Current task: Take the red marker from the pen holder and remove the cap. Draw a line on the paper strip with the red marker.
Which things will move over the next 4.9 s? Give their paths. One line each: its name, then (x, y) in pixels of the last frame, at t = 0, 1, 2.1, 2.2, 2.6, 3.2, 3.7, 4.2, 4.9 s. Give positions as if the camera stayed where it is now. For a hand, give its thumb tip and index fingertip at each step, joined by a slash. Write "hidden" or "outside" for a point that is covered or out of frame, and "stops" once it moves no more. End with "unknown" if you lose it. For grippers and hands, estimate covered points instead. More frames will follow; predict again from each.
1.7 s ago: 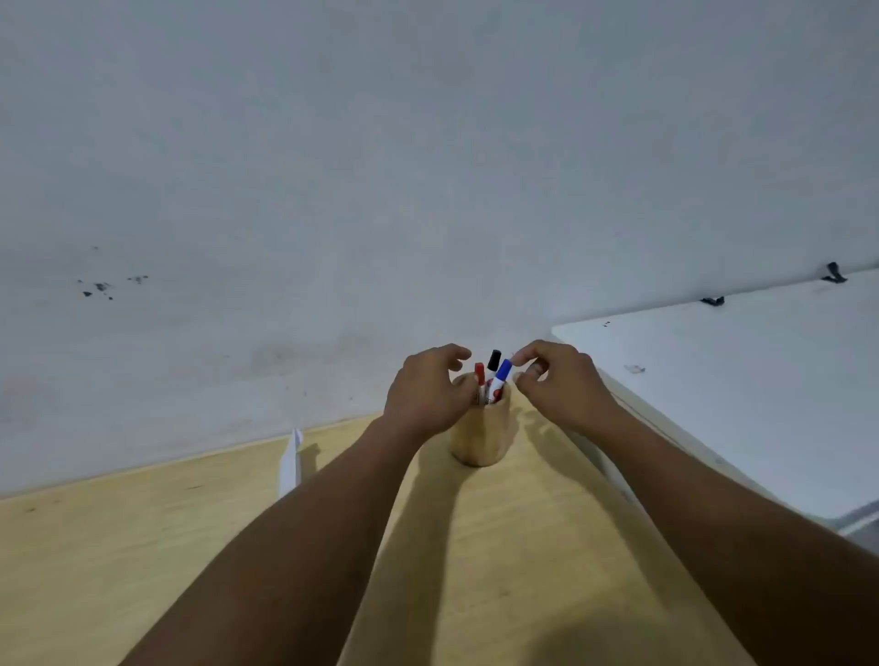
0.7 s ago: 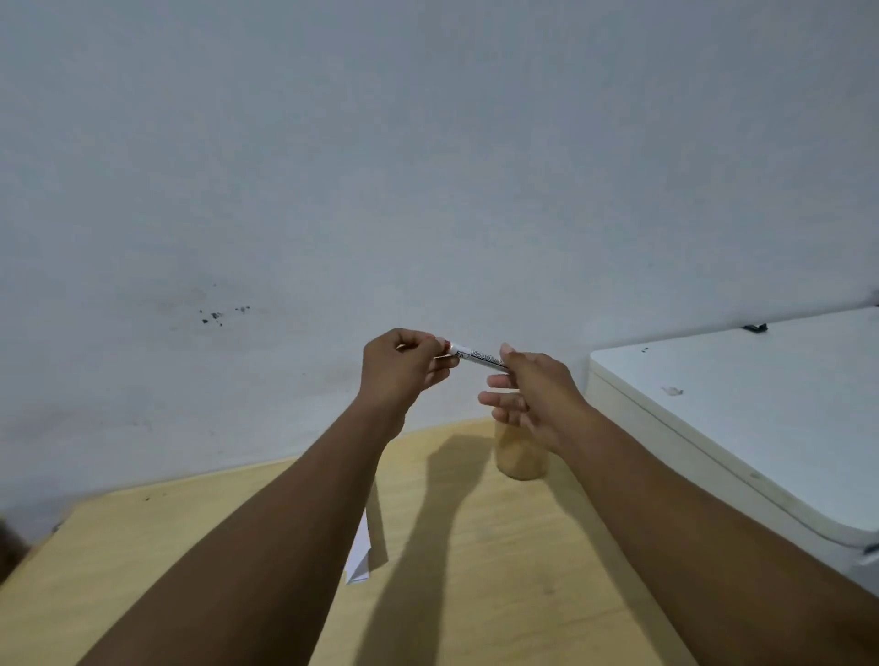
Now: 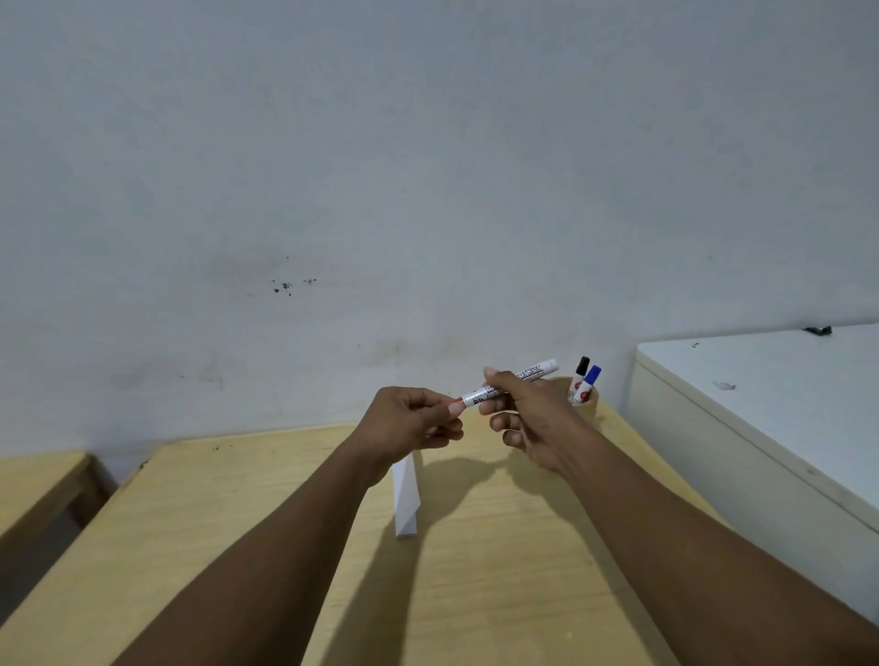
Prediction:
red marker: (507, 383) (434, 427) (460, 386) (451, 388) (432, 406) (428, 410) (438, 403) (464, 397) (449, 417)
folded white paper strip: (405, 490) (405, 490) (414, 476) (415, 474) (413, 474) (411, 476) (411, 476) (401, 470) (408, 492)
left hand: (461, 406)/(458, 412) (329, 513)/(334, 508) (418, 486)/(411, 488) (421, 488)/(413, 486) (423, 486)/(414, 480) (422, 486)/(414, 481) (422, 486)/(414, 481) (406, 464)/(408, 443) (343, 494)/(350, 490)
right hand: (483, 371)/(484, 391) (407, 434)/(405, 440) (427, 391)/(425, 393) (419, 395)/(414, 398) (409, 420)/(407, 425) (406, 424)/(406, 427) (412, 418)/(409, 424) (435, 407)/(433, 412) (419, 424)/(416, 434)

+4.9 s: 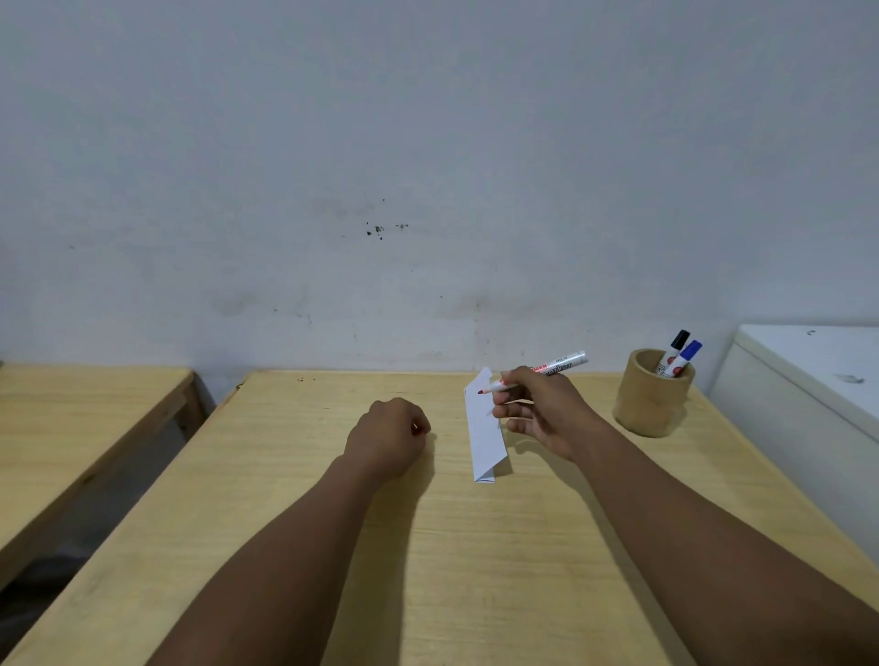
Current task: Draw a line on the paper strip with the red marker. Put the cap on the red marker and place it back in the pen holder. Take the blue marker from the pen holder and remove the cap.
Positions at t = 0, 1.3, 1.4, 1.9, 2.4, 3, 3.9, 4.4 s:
red marker: (534, 375) (609, 366) (613, 363) (612, 340) (665, 348) hidden hidden (642, 362)
red marker cap: hidden hidden hidden (581, 318) (667, 314) hidden hidden (637, 341)
blue marker: (676, 368) (676, 368) (676, 368) hidden hidden (669, 368) (604, 321) (494, 348)
blue marker cap: (691, 350) (691, 350) (691, 350) (691, 350) (691, 350) (686, 351) (577, 287) (452, 328)
left hand: (421, 436)/(426, 433) (554, 368)/(555, 374) (559, 361)/(559, 368) (579, 318)/(577, 315) (668, 317)/(677, 308) (664, 347)/(660, 334) (573, 266)/(565, 275) (444, 318)/(447, 319)
right hand: (503, 378)/(499, 388) (569, 359)/(566, 370) (574, 353)/(570, 363) (638, 359)/(642, 360) (662, 369)/(657, 369) (668, 358)/(679, 361) (583, 309)/(588, 301) (499, 358)/(500, 367)

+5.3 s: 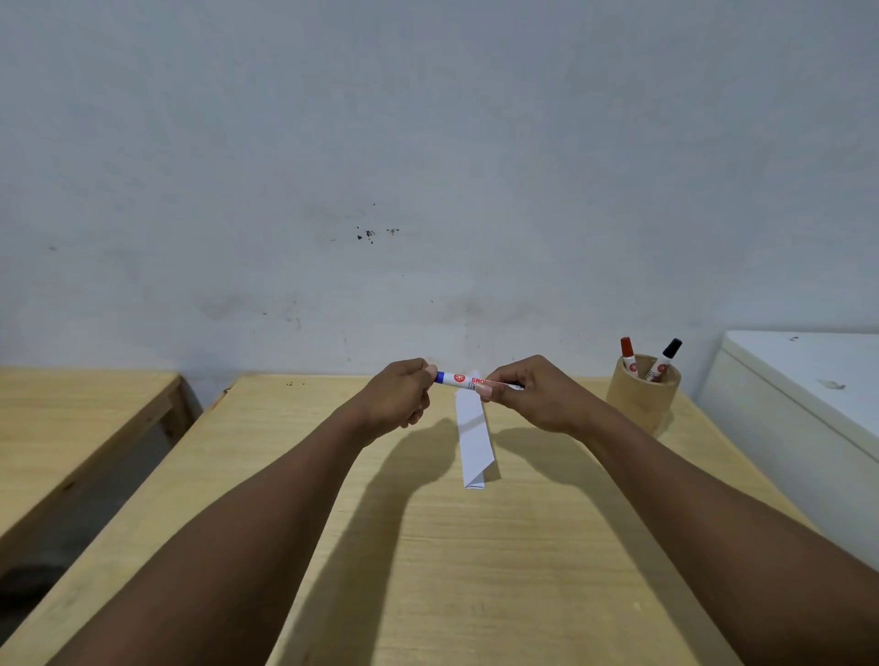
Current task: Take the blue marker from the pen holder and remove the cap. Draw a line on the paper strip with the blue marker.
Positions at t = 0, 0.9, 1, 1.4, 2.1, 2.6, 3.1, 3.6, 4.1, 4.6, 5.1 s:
blue marker: (475, 383) (515, 375) (513, 381) (512, 386) (530, 355) (500, 372) (497, 374) (497, 375) (528, 352) (515, 349) (540, 371)
blue marker cap: (438, 376) (403, 428) (399, 435) (398, 433) (399, 441) (399, 441) (399, 441) (399, 441) (399, 437) (399, 434) (451, 376)
left hand: (428, 368)/(422, 393) (394, 424)/(392, 436) (386, 432)/(390, 436) (395, 440)/(400, 431) (466, 459)/(471, 459) (478, 446)/(464, 447) (478, 446)/(471, 438) (479, 446)/(475, 430) (474, 418)/(472, 407) (406, 435)/(410, 420) (444, 370)/(447, 373)
right hand: (477, 382)/(485, 404) (507, 361)/(502, 375) (496, 374)/(497, 385) (494, 380)/(494, 391) (499, 358)/(500, 360) (479, 384)/(474, 388) (476, 381)/(475, 385) (476, 384)/(474, 389) (502, 356)/(495, 363) (487, 353)/(483, 364) (508, 366)/(510, 377)

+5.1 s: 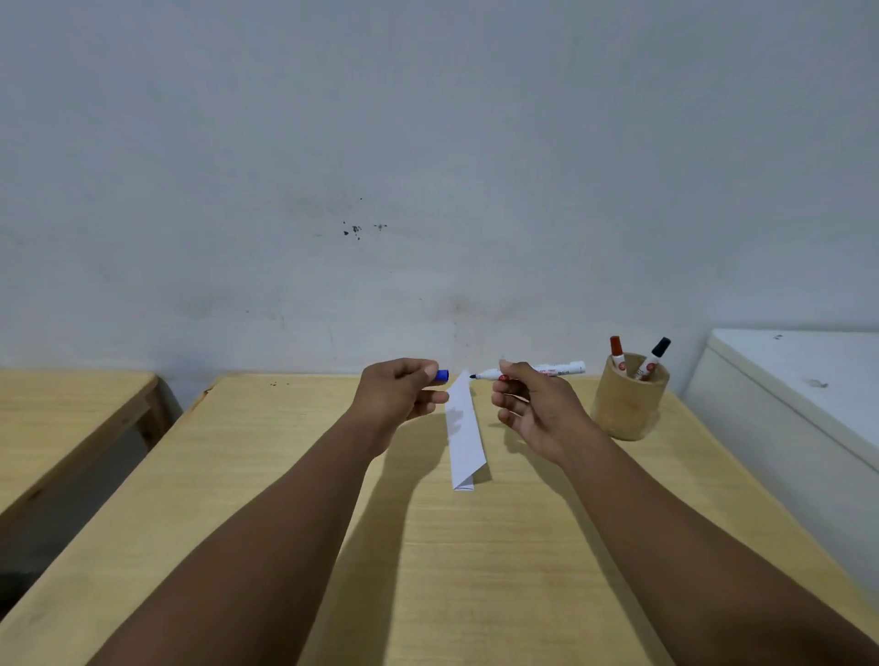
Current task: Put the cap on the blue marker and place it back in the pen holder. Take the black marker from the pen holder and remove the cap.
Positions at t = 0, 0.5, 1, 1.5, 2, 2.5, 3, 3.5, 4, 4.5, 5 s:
blue marker: (529, 371) (567, 368) (595, 363) (624, 324) (626, 365) (620, 369) stops
blue marker cap: (439, 376) (505, 366) (543, 359) (610, 292) (627, 345) (621, 349) stops
black marker: (647, 368) (647, 368) (647, 368) (647, 368) (647, 368) (645, 366) (652, 341) (625, 290) (547, 319) (527, 340) (506, 359)
black marker cap: (661, 347) (661, 347) (661, 347) (661, 347) (661, 347) (657, 349) (662, 303) (604, 262) (490, 315) hidden hidden
left hand: (432, 370)/(435, 373) (500, 360)/(501, 362) (538, 353)/(536, 357) (611, 285)/(606, 276) (626, 343)/(632, 337) (645, 322)/(643, 321) (664, 299)/(660, 293) (607, 242)/(595, 251) (482, 306)/(491, 316) (478, 339)/(476, 350) (458, 363)/(454, 393)
right hand: (497, 365)/(499, 377) (536, 361)/(532, 369) (570, 348)/(565, 361) (635, 348)/(641, 349) (656, 368)/(651, 370) (640, 364)/(645, 363) (642, 327)/(649, 321) (604, 283)/(611, 289) (552, 317)/(550, 318) (503, 329)/(497, 341) (486, 351)/(478, 363)

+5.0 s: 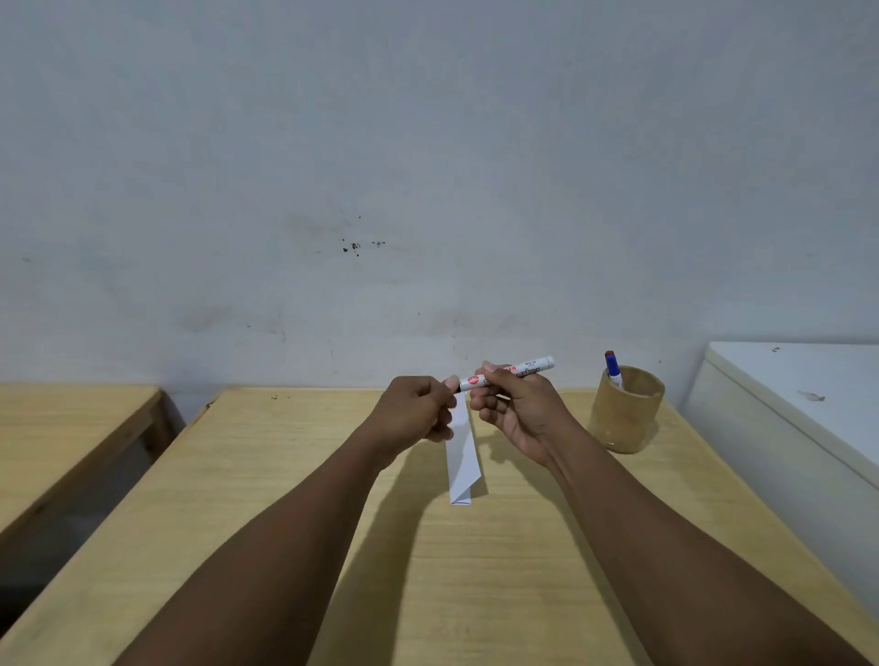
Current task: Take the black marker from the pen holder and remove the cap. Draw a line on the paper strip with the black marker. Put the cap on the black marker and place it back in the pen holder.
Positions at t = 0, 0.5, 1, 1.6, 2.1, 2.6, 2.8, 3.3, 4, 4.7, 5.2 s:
black marker: (503, 373) (526, 369) (507, 376) (489, 387) (487, 387) (517, 374) (528, 354) (553, 354) (588, 349) (630, 334) (651, 362)
black marker cap: hidden hidden hidden hidden hidden hidden (451, 396) (489, 369) (534, 356) (607, 341) (658, 330)
left hand: (455, 378)/(451, 408) (433, 400)/(429, 422) (463, 448)/(454, 464) (458, 440)/(439, 460) (459, 440)/(440, 460) (457, 428)/(446, 441) (454, 401)/(451, 410) (490, 376)/(486, 378) (533, 357)/(525, 368) (618, 306)/(610, 309) (663, 335)/(654, 333)
right hand: (483, 365)/(475, 378) (508, 362)/(501, 368) (480, 382)/(477, 383) (468, 396)/(466, 398) (466, 399)/(465, 401) (490, 381)/(484, 387) (502, 356)/(496, 367) (520, 349)/(511, 363) (549, 341)/(549, 356) (623, 353)/(629, 350) (633, 378)/(644, 377)

